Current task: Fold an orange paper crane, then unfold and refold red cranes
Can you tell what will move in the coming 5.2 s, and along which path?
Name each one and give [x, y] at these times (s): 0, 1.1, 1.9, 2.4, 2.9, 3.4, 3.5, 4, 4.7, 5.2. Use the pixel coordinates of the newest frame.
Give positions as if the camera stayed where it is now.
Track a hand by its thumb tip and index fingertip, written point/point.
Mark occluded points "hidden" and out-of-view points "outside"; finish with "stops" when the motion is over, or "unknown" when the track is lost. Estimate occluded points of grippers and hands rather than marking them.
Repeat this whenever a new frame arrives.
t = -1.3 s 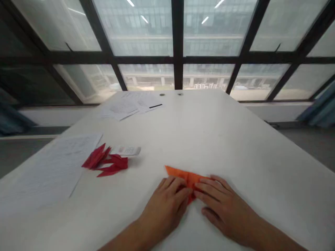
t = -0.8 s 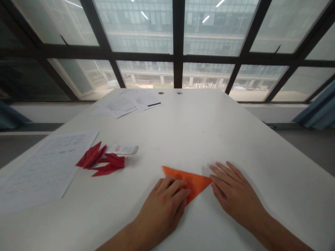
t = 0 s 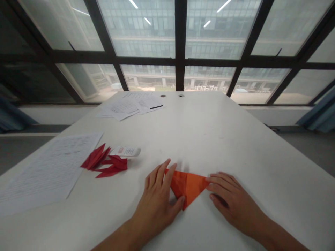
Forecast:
orange origami paper: [186, 187] [195, 191] [201, 174] [199, 176] [202, 181] [202, 183] [201, 185] [200, 177] [195, 173] [199, 175]
left hand: [177, 194]/[175, 167] [193, 201]/[189, 169] [200, 172]/[197, 172] [196, 173]/[198, 172] [196, 177]/[198, 167] [195, 176]/[190, 163] [194, 179]/[190, 163] [187, 175]/[192, 164] [182, 163]/[190, 167] [192, 177]/[188, 159]
right hand: [214, 194]/[206, 191] [210, 201]/[205, 187] [198, 179]/[196, 172] [205, 178]/[200, 170] [207, 174]/[204, 169] [208, 173]/[206, 172] [209, 173]/[206, 172] [214, 171]/[209, 168] [213, 173]/[210, 174] [211, 165]/[209, 161]

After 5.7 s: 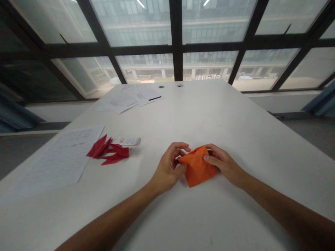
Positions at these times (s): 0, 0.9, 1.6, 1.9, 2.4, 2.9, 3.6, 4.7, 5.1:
left hand: [191, 163]/[188, 150] [190, 154]/[185, 153] [194, 159]/[192, 152] [192, 157]/[190, 149] [185, 163]/[192, 161] [190, 171]/[194, 164] [191, 172]/[199, 166] [181, 169]/[190, 159] [189, 168]/[192, 162]
right hand: [203, 156]/[199, 153] [205, 152]/[206, 161] [201, 159]/[197, 158] [202, 158]/[199, 150] [206, 163]/[200, 159] [209, 166]/[197, 162] [207, 167]/[202, 171] [203, 174]/[200, 169] [202, 172]/[199, 166]

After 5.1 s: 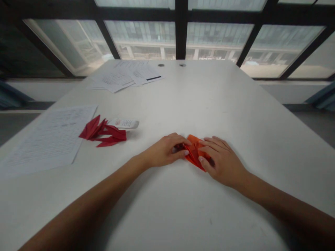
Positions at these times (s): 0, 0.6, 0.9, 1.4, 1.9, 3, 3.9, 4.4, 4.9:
orange origami paper: [195, 152] [194, 150] [193, 150] [191, 154] [191, 160] [192, 161] [193, 156] [192, 151] [194, 153]
left hand: [189, 153]/[192, 148] [188, 150]/[194, 142] [189, 148]/[191, 148] [187, 146]/[189, 138] [186, 150]/[192, 145] [194, 164]/[192, 153] [186, 154]/[192, 147] [179, 141]/[189, 130] [189, 144]/[190, 147]
right hand: [202, 158]/[199, 152] [199, 160]/[195, 151] [198, 162]/[193, 157] [194, 171]/[190, 164] [195, 171]/[189, 166] [194, 166]/[193, 150] [200, 166]/[194, 155] [195, 172]/[192, 163] [204, 158]/[200, 144]

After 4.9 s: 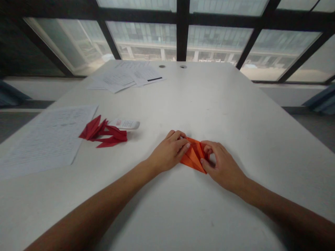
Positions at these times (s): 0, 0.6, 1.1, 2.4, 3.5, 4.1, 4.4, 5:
orange origami paper: [194, 154] [199, 158] [196, 158] [194, 158] [191, 158] stops
left hand: [189, 145]/[191, 148] [191, 155]/[192, 153] [190, 157]/[181, 152] [192, 149]/[188, 148] [183, 140]/[187, 140] [182, 140]/[185, 145] [182, 139]/[182, 133] [182, 152]/[188, 151]
right hand: [205, 159]/[201, 146] [207, 149]/[206, 138] [210, 144]/[203, 138] [202, 154]/[202, 160] [203, 161]/[198, 151] [201, 161]/[193, 153] [194, 167]/[193, 155] [198, 166]/[194, 164]

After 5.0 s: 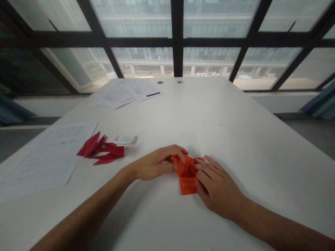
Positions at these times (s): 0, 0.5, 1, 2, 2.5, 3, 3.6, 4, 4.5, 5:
orange origami paper: [188, 174] [190, 173] [188, 172] [187, 173] [186, 173] [188, 171] [188, 175] [191, 167] [189, 168] [196, 154]
left hand: [180, 168]/[186, 166] [178, 165]/[179, 168] [177, 164]/[178, 156] [176, 159]/[176, 150] [166, 142]/[166, 141] [174, 154]/[173, 145] [185, 162]/[182, 142] [182, 150]/[178, 139] [187, 148]/[183, 146] [192, 156]/[186, 153]
right hand: [198, 181]/[194, 179] [200, 182]/[194, 180] [198, 180]/[187, 176] [198, 179]/[190, 180] [199, 178]/[190, 180] [197, 179]/[191, 178] [197, 175]/[190, 170] [199, 162]/[198, 154] [198, 161]/[197, 160] [209, 158]/[204, 158]

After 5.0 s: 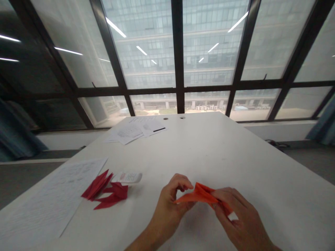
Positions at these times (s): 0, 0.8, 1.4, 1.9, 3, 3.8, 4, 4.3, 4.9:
orange origami paper: [203, 197] [201, 213] [202, 209] [201, 211] [202, 224] [198, 222] [197, 221] [198, 220] [200, 220]
left hand: [198, 199]/[192, 195] [198, 250]/[201, 218] [195, 205]/[191, 214] [197, 218]/[192, 217] [203, 227]/[196, 232] [188, 233]/[204, 210] [178, 230]/[202, 214] [184, 215]/[200, 214] [187, 220]/[199, 221]
right hand: [217, 202]/[211, 201] [215, 216]/[206, 212] [217, 207]/[213, 210] [215, 207]/[210, 209] [211, 210]/[211, 208] [208, 230]/[201, 225] [209, 230]/[202, 226] [214, 226]/[203, 221] [203, 246]/[203, 223]

